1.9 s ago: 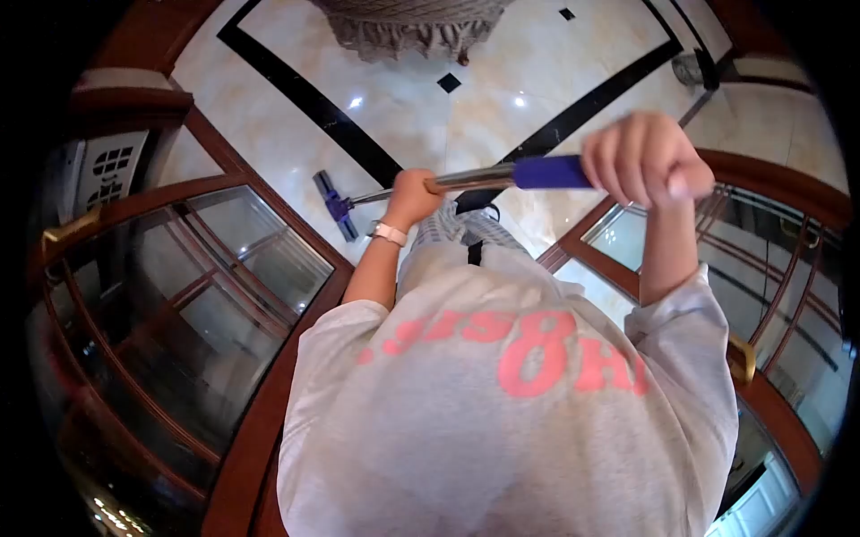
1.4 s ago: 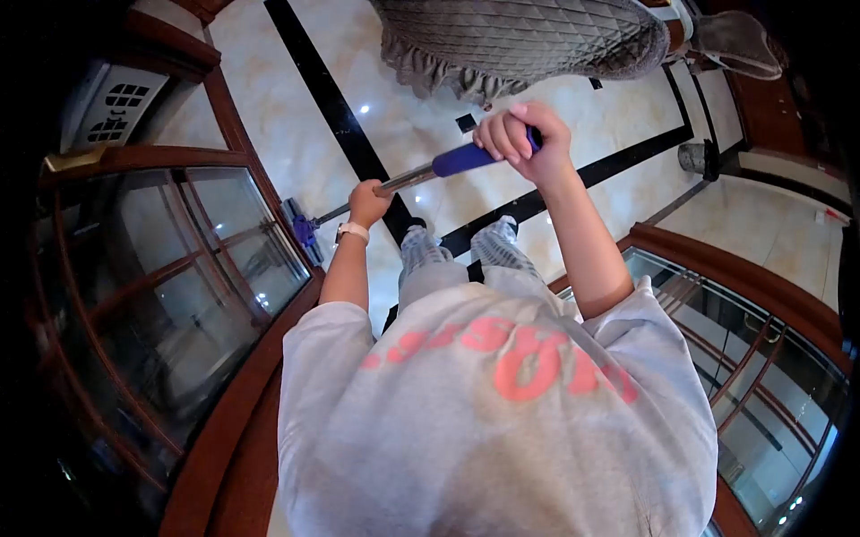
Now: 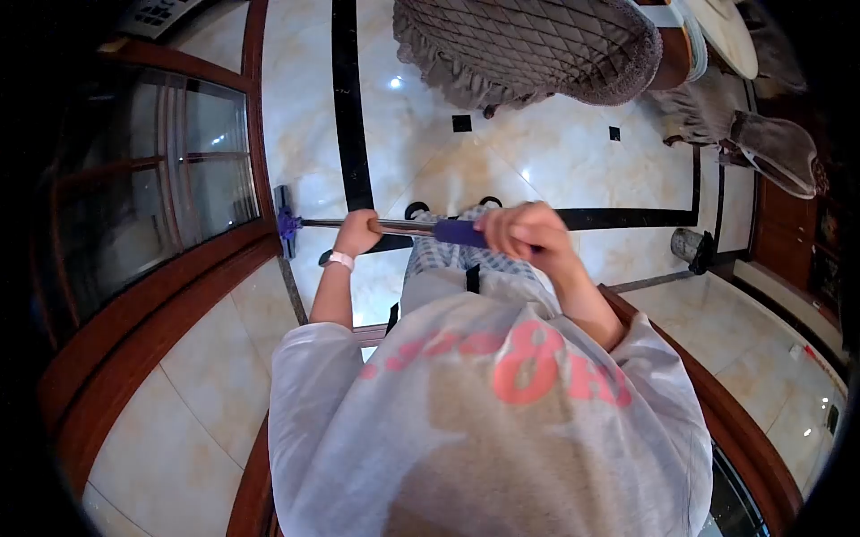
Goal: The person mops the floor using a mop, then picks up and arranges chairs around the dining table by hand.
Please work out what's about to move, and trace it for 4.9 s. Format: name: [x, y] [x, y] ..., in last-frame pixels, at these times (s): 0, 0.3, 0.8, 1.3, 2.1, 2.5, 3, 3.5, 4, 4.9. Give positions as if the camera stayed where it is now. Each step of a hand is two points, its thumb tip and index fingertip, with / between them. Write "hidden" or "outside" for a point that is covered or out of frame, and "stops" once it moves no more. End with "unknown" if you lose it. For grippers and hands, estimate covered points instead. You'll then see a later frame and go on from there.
purple sponge mop with metal pole: [387, 227] [394, 223] [496, 211] [589, 236] [427, 302] [529, 285] [622, 278] [489, 337] [450, 350] [621, 328]
left hand: [375, 227]/[374, 224] [380, 222]/[381, 219] [506, 233]/[505, 226] [590, 250]/[585, 247] [393, 288]/[395, 288] [480, 277]/[482, 275] [619, 288]/[613, 280] [454, 318]/[451, 319] [422, 331]/[424, 330] [589, 312]/[586, 312]
right hand: [516, 227]/[534, 256] [504, 211]/[521, 249] [666, 244]/[668, 268] [755, 318]/[743, 311] [509, 343]/[522, 331] [622, 317]/[632, 315] [743, 337]/[742, 334] [597, 377]/[602, 366] [531, 395]/[546, 386] [715, 366]/[715, 356]

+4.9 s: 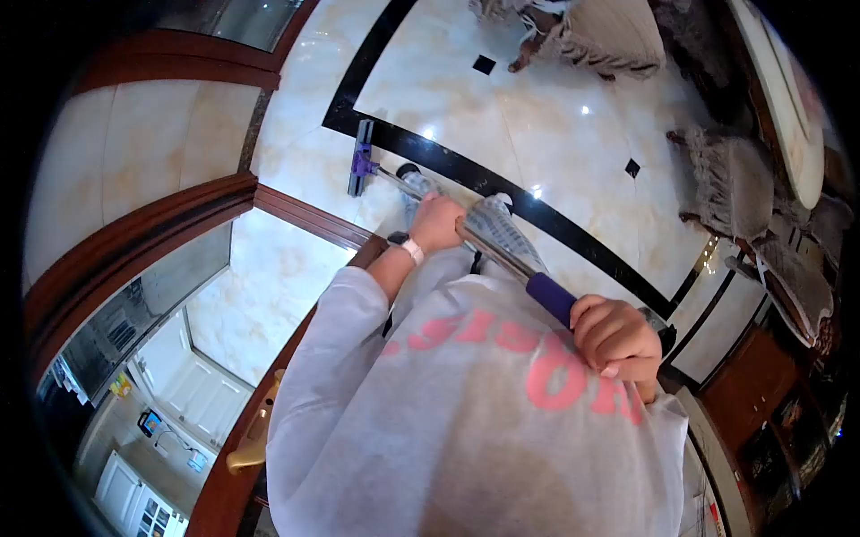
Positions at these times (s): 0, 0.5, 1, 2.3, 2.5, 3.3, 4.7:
purple sponge mop with metal pole: [470, 234] [281, 192] [283, 194] [435, 252] [351, 235] [587, 226] [590, 178]
left hand: [461, 232]/[456, 229] [295, 188]/[292, 185] [300, 190]/[299, 187] [423, 238]/[422, 230] [352, 226]/[348, 222] [547, 220]/[548, 212] [538, 162]/[541, 159]
right hand: [604, 376]/[612, 365] [294, 243]/[322, 255] [285, 237]/[316, 256] [564, 369]/[580, 359] [408, 311]/[437, 309] [698, 261]/[702, 284] [665, 258]/[675, 267]

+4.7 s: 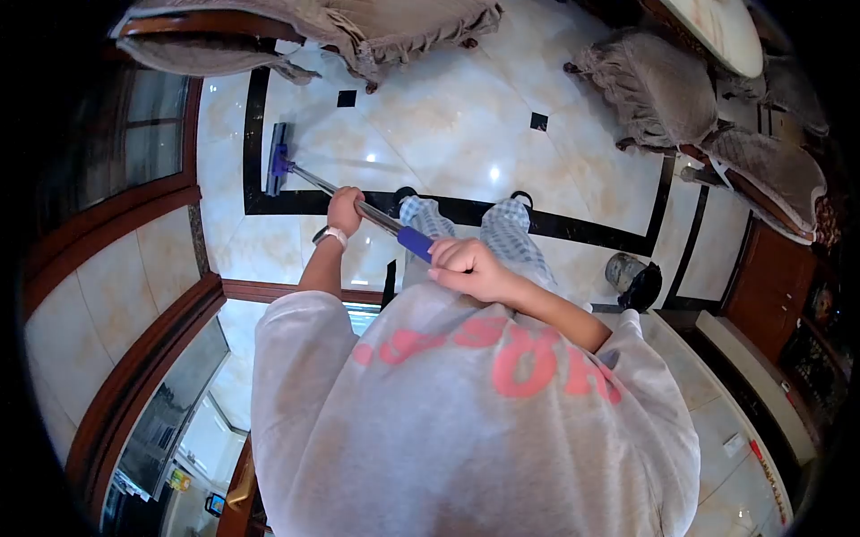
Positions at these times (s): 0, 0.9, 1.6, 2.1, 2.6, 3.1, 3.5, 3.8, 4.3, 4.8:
purple sponge mop with metal pole: [371, 213] [633, 227] [737, 156] [754, 50] [728, 32] [682, 14] outside outside outside [696, 7]
carved dining chair with quilted brown cover: [336, 27] [336, 27] [336, 27] outside outside [297, 7] stops
left hand: [358, 203]/[360, 199] [583, 217]/[584, 208] [532, 81]/[524, 48] unknown
right hand: [432, 279]/[466, 276] [770, 305]/[747, 295] unknown

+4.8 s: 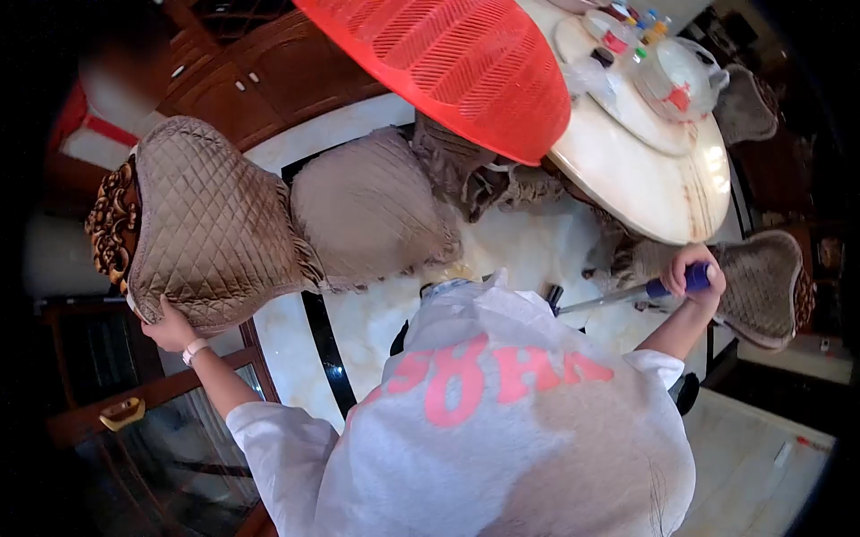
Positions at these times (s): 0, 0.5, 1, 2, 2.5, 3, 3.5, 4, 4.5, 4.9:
purple sponge mop with metal pole: [605, 301] [643, 404] [635, 406] [650, 341] [654, 357] [638, 339] [593, 443] [594, 485] [588, 414] [594, 434]
carved dining chair with quilted brown cover: [285, 226] [301, 220] stops
left hand: [161, 293]/[144, 318] [470, 331]/[471, 321] [597, 359]/[597, 367] [609, 317]/[607, 324] [607, 336]/[604, 336] [609, 310]/[607, 311] [572, 398]/[567, 403] [566, 450]/[563, 449] [555, 366]/[553, 365] [565, 392]/[562, 394]
right hand: [716, 270]/[686, 287] [736, 468]/[727, 447] [687, 498]/[686, 488] [711, 416]/[693, 418] [704, 452]/[698, 446] [666, 410]/[660, 411] [600, 522]/[594, 521] outside [618, 496]/[612, 495] [623, 507]/[618, 506]

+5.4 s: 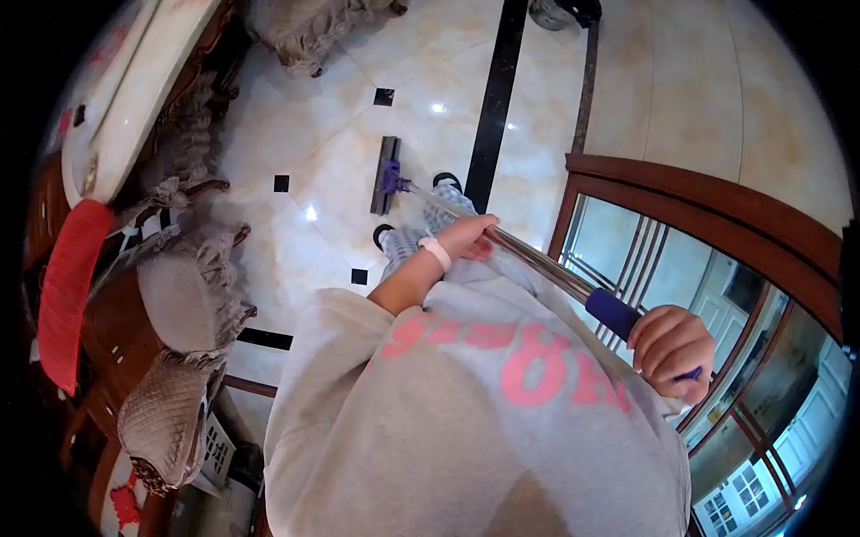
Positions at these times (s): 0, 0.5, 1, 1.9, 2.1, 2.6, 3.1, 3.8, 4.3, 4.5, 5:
purple sponge mop with metal pole: [497, 235] [283, 341] [295, 341] [485, 388] [395, 392] [317, 386] [405, 374] [555, 401] [453, 327] [463, 307] [618, 408]
left hand: [496, 220]/[494, 236] [328, 263]/[327, 269] [305, 289]/[305, 297] [453, 281]/[456, 288] [382, 305]/[385, 309] [308, 337]/[314, 337] [386, 311]/[391, 322] [499, 283]/[504, 284] [411, 238]/[411, 239] [422, 232]/[425, 238] [559, 291]/[550, 304]
right hand: [678, 390]/[659, 379] [396, 439]/[403, 425] [368, 402]/[372, 397] [627, 409]/[624, 398] [522, 425]/[526, 415] [357, 426]/[367, 419] [477, 397]/[496, 393] [682, 426]/[674, 412] [548, 412]/[556, 402] [542, 384]/[551, 383] [670, 443]/[672, 431]

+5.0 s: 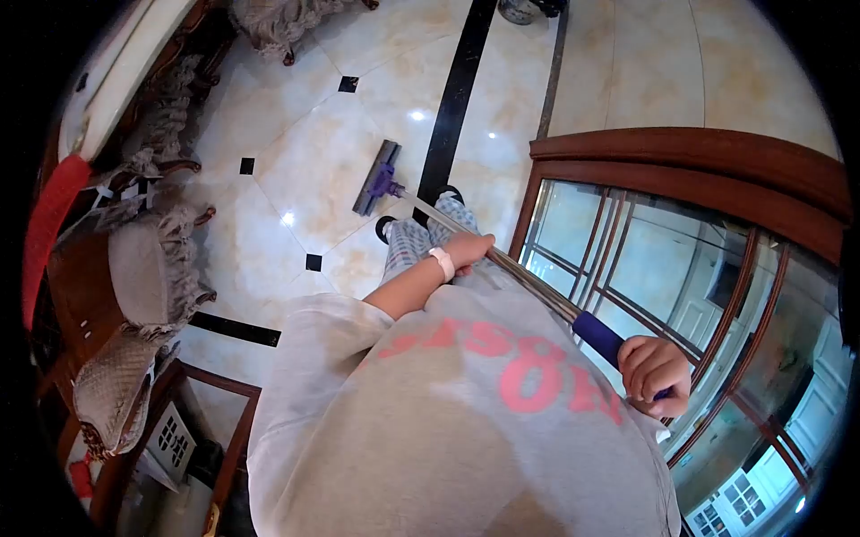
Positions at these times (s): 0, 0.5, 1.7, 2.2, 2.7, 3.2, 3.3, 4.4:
purple sponge mop with metal pole: [497, 256] [358, 373] [575, 396] [576, 386] [522, 380] [522, 380] [522, 380] hidden
carved dining chair with quilted brown cover: [141, 329] [141, 329] [141, 329] [141, 329] [141, 329] [141, 329] [141, 329] [129, 345]
left hand: [491, 236]/[484, 256] [449, 246]/[443, 247] [564, 401]/[569, 401] [583, 384]/[583, 389] [558, 373]/[561, 364] [406, 356]/[413, 347] [380, 369]/[387, 363] [128, 430]/[138, 440]
right hand: [653, 411]/[654, 396] [562, 466]/[532, 434] [806, 358]/[787, 400] [785, 386]/[777, 392] [778, 371]/[756, 430] [101, 146]/[96, 171] [97, 154]/[96, 161] [97, 324]/[98, 331]

